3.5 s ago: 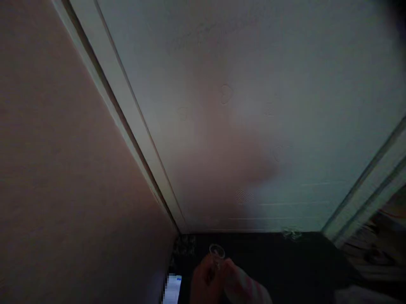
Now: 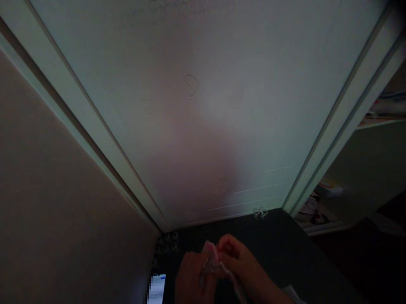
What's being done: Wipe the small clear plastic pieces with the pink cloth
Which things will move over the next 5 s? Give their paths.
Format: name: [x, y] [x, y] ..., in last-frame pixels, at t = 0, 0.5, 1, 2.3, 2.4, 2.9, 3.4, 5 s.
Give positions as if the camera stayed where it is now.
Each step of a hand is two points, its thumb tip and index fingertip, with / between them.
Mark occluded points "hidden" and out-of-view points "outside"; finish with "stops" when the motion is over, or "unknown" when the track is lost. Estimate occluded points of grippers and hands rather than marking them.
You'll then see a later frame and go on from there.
small clear stemmed cup: [207, 267] [206, 268] [202, 257] [198, 256] [198, 256] [198, 254] [206, 262] hidden
pink and white cloth: [217, 264] [221, 276] [216, 266] [217, 259] [219, 259] [215, 257] [218, 281] [212, 287]
left hand: [211, 264]/[213, 262] [213, 264]/[213, 263] [204, 257]/[204, 249] [200, 251]/[196, 247] [199, 252]/[196, 247] [201, 252]/[197, 248] [204, 262]/[203, 256] [202, 259]/[201, 279]
right hand: [215, 254]/[218, 256] [212, 268]/[217, 285] [216, 262]/[211, 270] [221, 252]/[219, 254] [224, 246]/[221, 250] [224, 248]/[220, 252] [213, 272]/[209, 271] [209, 278]/[205, 294]

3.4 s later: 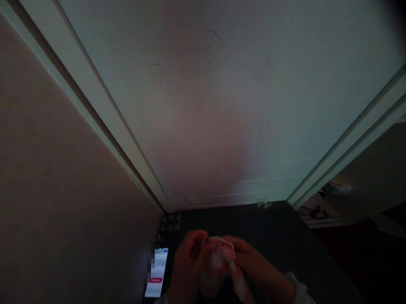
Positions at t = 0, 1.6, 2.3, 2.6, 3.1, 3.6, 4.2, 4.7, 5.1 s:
small clear stemmed cup: [211, 244] hidden [209, 259] [207, 254] hidden hidden [210, 256] [212, 260] [208, 248]
pink and white cloth: [223, 263] [216, 267] [224, 272] [217, 263] [215, 256] [219, 265] [221, 277] [227, 278] [225, 274]
left hand: [209, 244]/[208, 238] [207, 241]/[204, 258] [207, 249]/[209, 257] [207, 248]/[212, 253] [205, 241]/[204, 265] [211, 245]/[214, 256] [211, 259]/[212, 253] [211, 272]/[212, 252] [201, 248]/[206, 247]
right hand: [218, 254]/[214, 253] [214, 259]/[208, 272] [225, 258]/[213, 244] [222, 258]/[220, 258] [221, 257]/[215, 254] [220, 257]/[211, 264] [222, 261]/[210, 266] [221, 263]/[215, 265] [221, 254]/[209, 249]

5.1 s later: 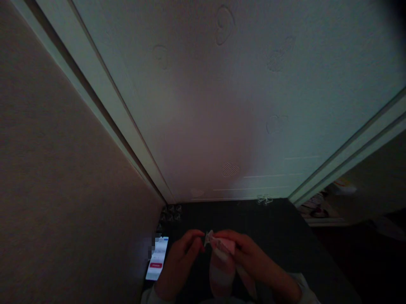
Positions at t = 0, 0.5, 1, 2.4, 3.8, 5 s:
small clear stemmed cup: [207, 238] [208, 242] [209, 246] [211, 250] [214, 252] [217, 237]
pink and white cloth: [223, 263] [218, 260] [224, 267] [230, 271] [233, 270] [226, 240]
left hand: [200, 238]/[205, 237] [204, 239]/[205, 256] [208, 255]/[211, 241] [210, 258]/[212, 243] [212, 267]/[212, 254] [219, 249]/[216, 245]
right hand: [220, 245]/[209, 240] [221, 253]/[205, 249] [226, 255]/[208, 250] [219, 254]/[216, 251] [223, 256]/[221, 253] [226, 230]/[216, 221]

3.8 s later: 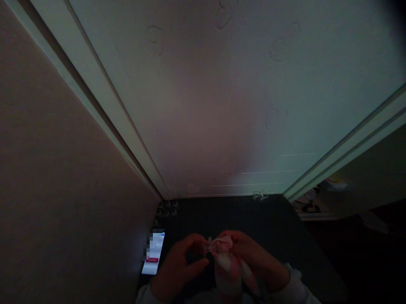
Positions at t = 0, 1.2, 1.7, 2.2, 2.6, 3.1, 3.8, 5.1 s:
small clear stemmed cup: [209, 247] [212, 233] [215, 235] [212, 233] [207, 231] [212, 236] [205, 234] [207, 240]
pink and white cloth: [228, 264] [222, 236] [218, 232] [219, 223] [219, 228] [219, 239] [219, 245] [215, 254]
left hand: [207, 262]/[207, 249] [215, 244]/[211, 240] [216, 244]/[213, 240] [210, 233]/[211, 226] [209, 238]/[206, 226] [206, 246]/[205, 232] [204, 241]/[200, 230] [206, 246]/[209, 232]
right hand: [219, 251]/[217, 248] [222, 226]/[212, 217] [221, 225]/[214, 218] [216, 236]/[220, 212] [224, 234]/[220, 216] [228, 224]/[214, 218] [222, 231]/[210, 227] [218, 242]/[209, 240]

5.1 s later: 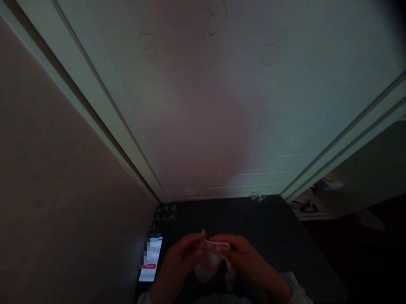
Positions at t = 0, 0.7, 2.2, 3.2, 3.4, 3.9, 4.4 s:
small clear stemmed cup: [204, 245] hidden [205, 253] [207, 247] [207, 249] [207, 253] [207, 253]
pink and white cloth: [213, 259] [213, 258] [215, 267] [222, 265] [221, 265] [221, 269] [222, 270]
left hand: [204, 251]/[206, 236] [205, 250]/[207, 237] [205, 248]/[207, 249] [199, 244]/[202, 234] [200, 241]/[207, 245] [204, 251]/[207, 245] [206, 258]/[208, 246]
right hand: [216, 247]/[206, 244] [217, 258]/[207, 255] [219, 262]/[207, 259] [218, 247]/[210, 249] [216, 250]/[208, 255] [218, 256]/[209, 258] [219, 255]/[211, 259]

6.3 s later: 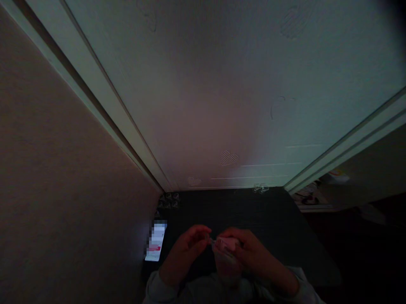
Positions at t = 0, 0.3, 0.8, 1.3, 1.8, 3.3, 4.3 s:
left hand: [208, 241]/[211, 231] [208, 245]/[207, 220] [204, 233]/[210, 237] [209, 239]/[212, 236] [209, 246]/[211, 231] [209, 249]/[212, 236] [205, 236]/[212, 240]

